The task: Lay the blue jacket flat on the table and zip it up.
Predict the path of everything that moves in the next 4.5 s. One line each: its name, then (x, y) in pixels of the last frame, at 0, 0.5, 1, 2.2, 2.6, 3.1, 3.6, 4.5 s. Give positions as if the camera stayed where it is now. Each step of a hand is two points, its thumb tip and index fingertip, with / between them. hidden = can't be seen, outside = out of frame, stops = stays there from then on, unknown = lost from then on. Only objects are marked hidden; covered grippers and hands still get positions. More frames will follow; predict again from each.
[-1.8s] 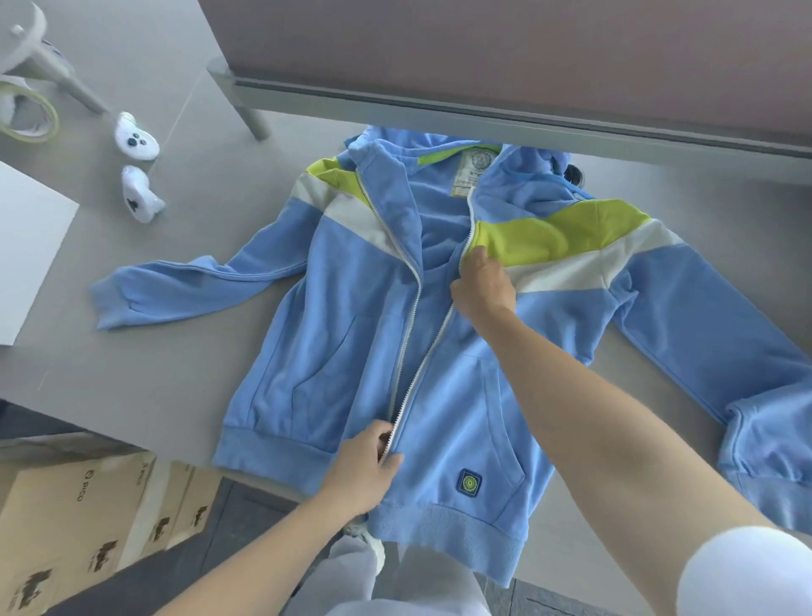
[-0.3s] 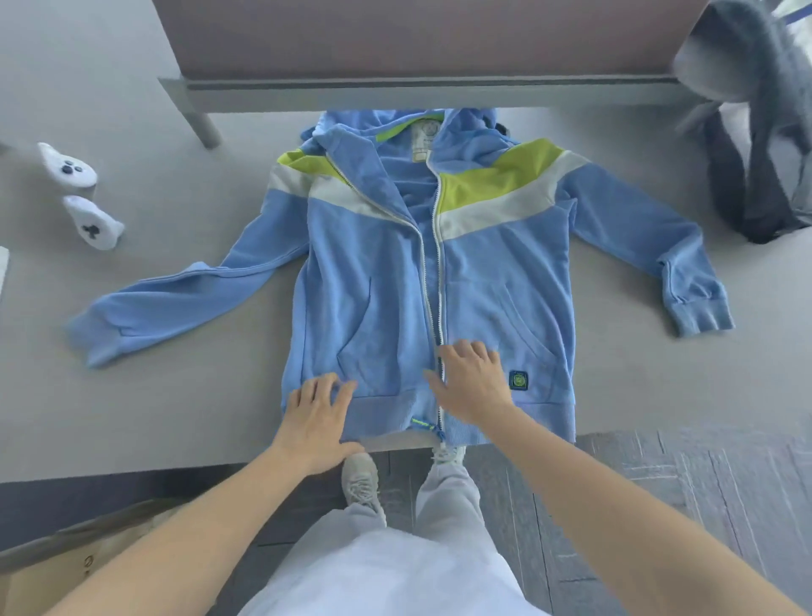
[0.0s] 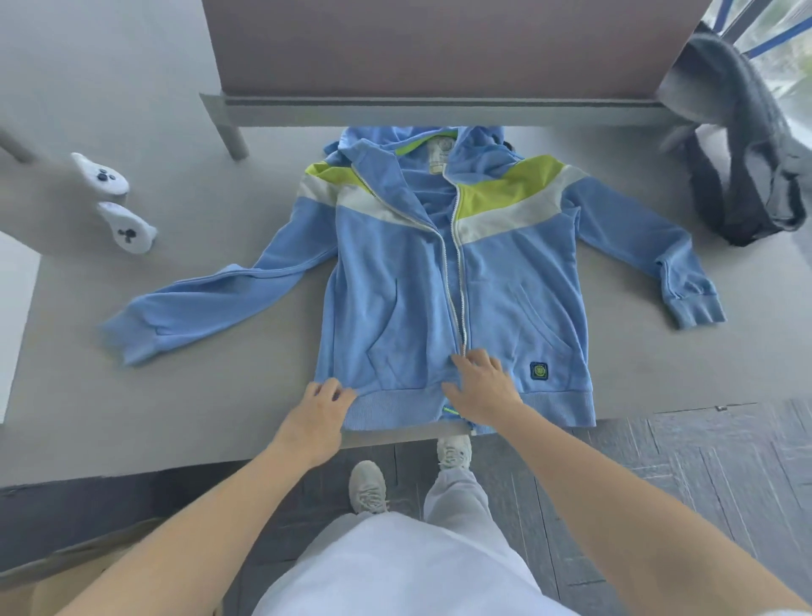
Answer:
blue hooded jacket: (453, 271) (448, 274) (449, 274) (455, 265) (459, 265) (460, 262) (461, 261) (468, 262)
left hand: (333, 427)/(352, 395) (305, 449)/(298, 442) (440, 416)/(444, 390) (463, 389)/(448, 376) (475, 382)/(457, 381) (483, 365)/(473, 358) (483, 342)/(472, 327) (476, 233)/(473, 233)
right hand: (448, 382)/(452, 360) (466, 397)/(460, 374) (469, 387)/(487, 393) (476, 350)/(480, 357) (533, 348)/(530, 360) (593, 371)/(593, 376) (582, 312)/(589, 308) (565, 236)/(570, 240)

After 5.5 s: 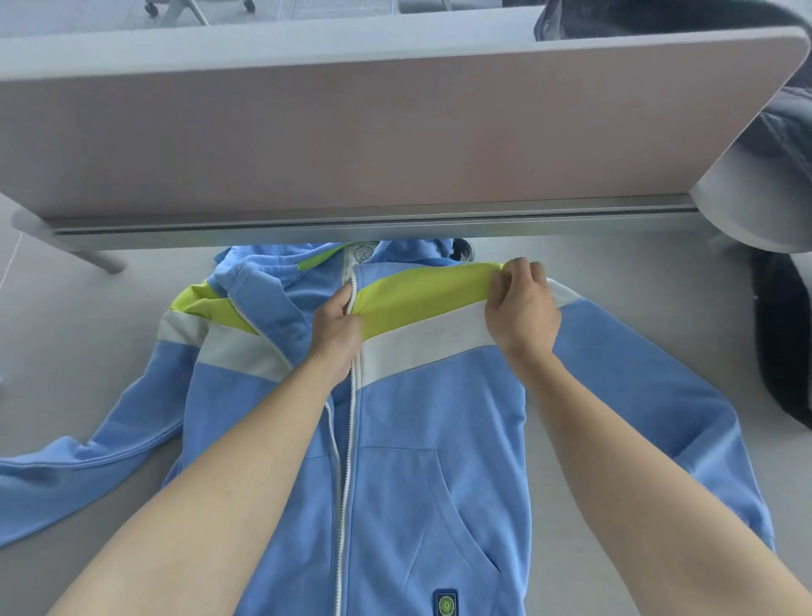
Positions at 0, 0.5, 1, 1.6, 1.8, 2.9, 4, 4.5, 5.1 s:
blue hooded jacket: (355, 413) (354, 411) (349, 407) (347, 440) (348, 488) (335, 541) (334, 510) (326, 508) (322, 518)
left hand: (360, 327)/(376, 283) (368, 291)/(370, 251) (334, 319)/(311, 303) (340, 488)/(307, 434) (340, 543)/(313, 485) (257, 417)/(262, 389) (253, 278)/(261, 293) (279, 278)/(291, 319) (265, 297)/(237, 333)
right hand: (505, 274)/(509, 279) (461, 292)/(459, 279) (418, 346)/(427, 312) (380, 476)/(397, 420) (382, 528)/(398, 467) (339, 451)/(345, 476) (395, 282)/(430, 283) (389, 289)/(394, 294) (382, 323)/(410, 347)

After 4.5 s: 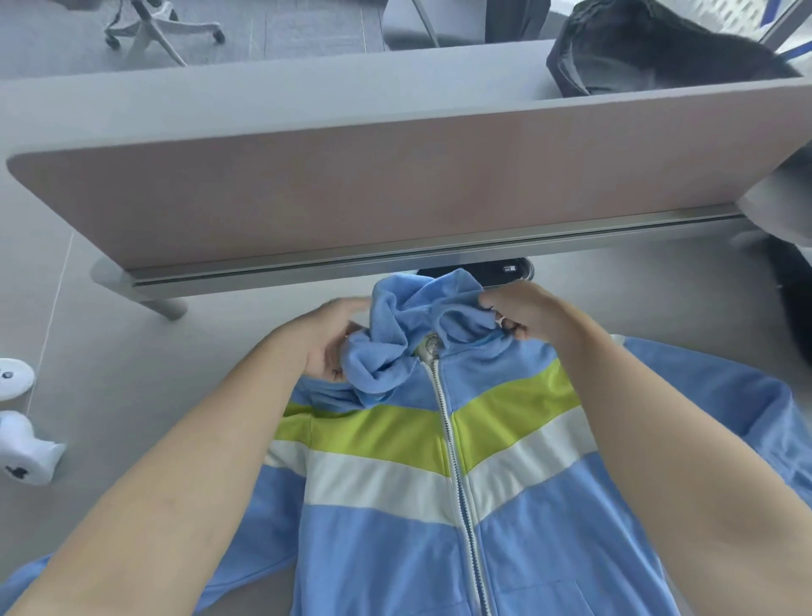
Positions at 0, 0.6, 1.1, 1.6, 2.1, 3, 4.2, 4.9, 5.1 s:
left hand: (383, 308)/(389, 347) (388, 328)/(357, 366) (307, 319)/(318, 314) (383, 357)/(366, 372) (372, 339)/(370, 343) (382, 339)/(366, 353) (294, 305)/(298, 304) (355, 378)/(337, 341) (390, 447)/(377, 407)
right hand: (483, 309)/(489, 313) (484, 341)/(513, 362) (514, 325)/(523, 309) (487, 369)/(499, 368) (508, 291)/(497, 291) (481, 365)/(494, 372) (539, 288)/(538, 291) (449, 335)/(457, 307) (494, 374)/(503, 344)

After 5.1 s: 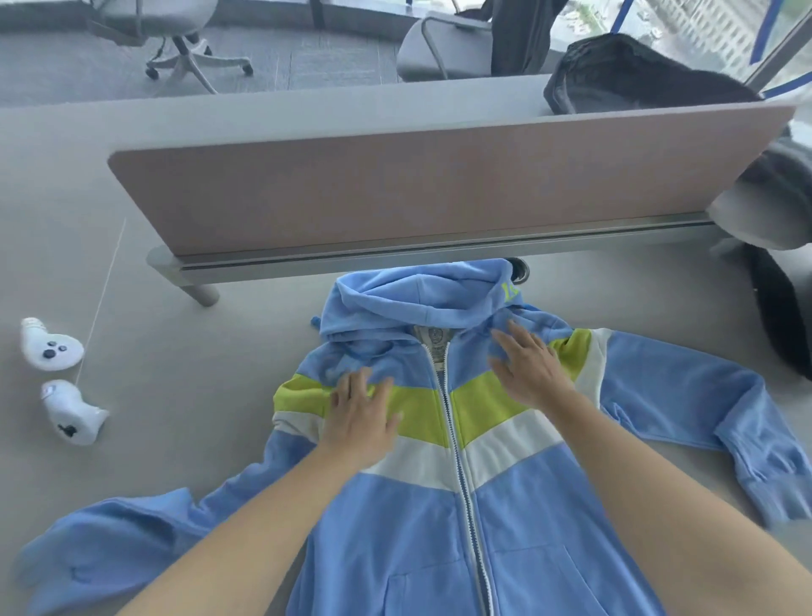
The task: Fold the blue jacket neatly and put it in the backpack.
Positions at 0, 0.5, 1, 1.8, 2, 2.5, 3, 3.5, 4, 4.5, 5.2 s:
blue hooded jacket: (467, 498) (461, 508) (515, 521) (560, 525) (622, 531) outside outside outside (528, 532) (505, 525) (498, 509)
left hand: (395, 419)/(384, 385) (590, 487)/(550, 431) (689, 484)/(669, 435) (757, 539)/(753, 497) outside/(799, 461) outside outside outside (504, 315)/(511, 315) (373, 545)/(402, 498) (549, 404)/(524, 382)
right hand: (489, 355)/(498, 332) (720, 463)/(724, 447) outside outside outside outside (764, 385)/(776, 416) (589, 446)/(604, 442) (643, 445)/(626, 442) (637, 454)/(634, 446) (616, 359)/(617, 364)

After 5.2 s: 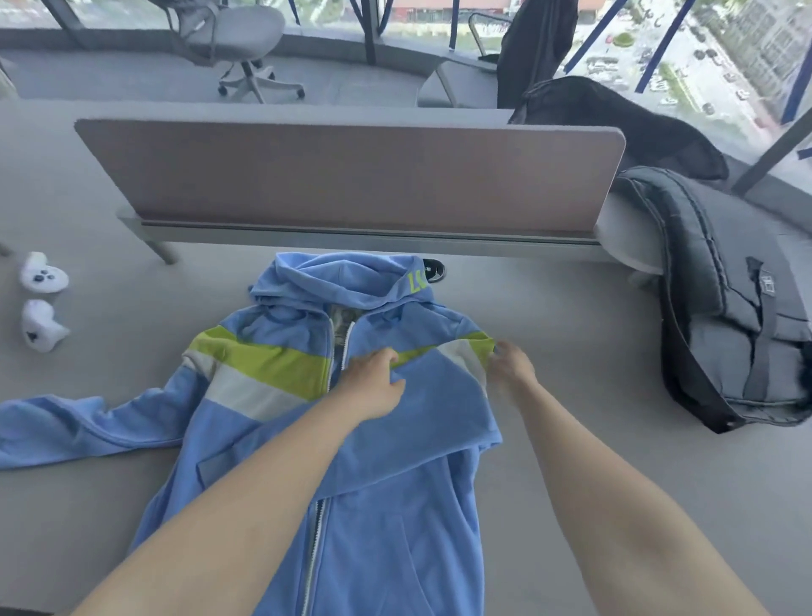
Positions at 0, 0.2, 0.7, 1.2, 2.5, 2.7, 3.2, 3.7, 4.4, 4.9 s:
blue hooded jacket: (336, 464) (352, 460) (338, 457) (329, 458) (325, 458) (325, 464) (324, 466) (327, 457) (344, 480) (346, 496)
left hand: (401, 379)/(392, 359) (432, 363)/(412, 340) (415, 372)/(398, 372) (356, 438)/(342, 419) (237, 453)/(214, 435) (269, 467)/(265, 429) (423, 470)/(405, 414) (463, 432)/(496, 418) (463, 401)/(469, 412) (468, 411)/(490, 422)
right hand: (491, 358)/(489, 361) (482, 352)/(484, 350) (469, 339)/(452, 335) (464, 325)/(456, 326) (448, 421)/(456, 388) (458, 457)/(470, 415) (495, 463)/(490, 441) (462, 494)/(476, 503) (466, 556)/(481, 561) (468, 583)/(486, 613)

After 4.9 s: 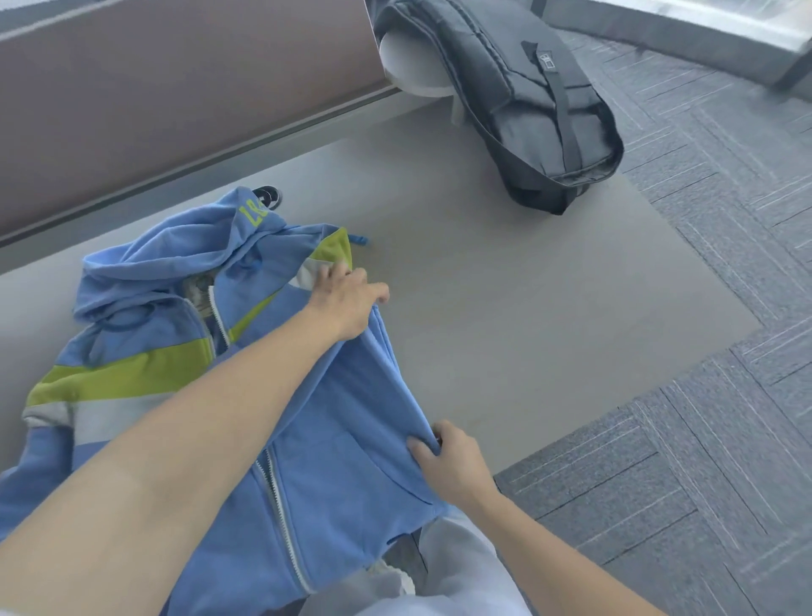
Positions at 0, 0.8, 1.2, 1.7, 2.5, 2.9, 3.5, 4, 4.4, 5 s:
blue hooded jacket: (269, 438) (250, 443) (267, 423) (304, 397) (311, 385) (316, 413) (306, 382) (298, 380) (306, 399) (301, 404)
left hand: (352, 303)/(379, 304) (360, 311)/(370, 314) (358, 290)/(379, 295) (387, 269)/(401, 269) (412, 259)/(382, 265) (405, 356)/(403, 348) (298, 436)/(323, 432) (279, 452)/(306, 441) (307, 468)/(334, 454) (286, 332)/(278, 326)
right hand: (417, 440)/(439, 452) (439, 530)/(458, 551) (482, 500)/(479, 510) (539, 444)/(540, 434) (460, 345)/(460, 339) (462, 345)/(474, 351) (452, 330)/(456, 332) (467, 321)/(460, 324) (431, 293)/(446, 303) (427, 290)/(432, 294)

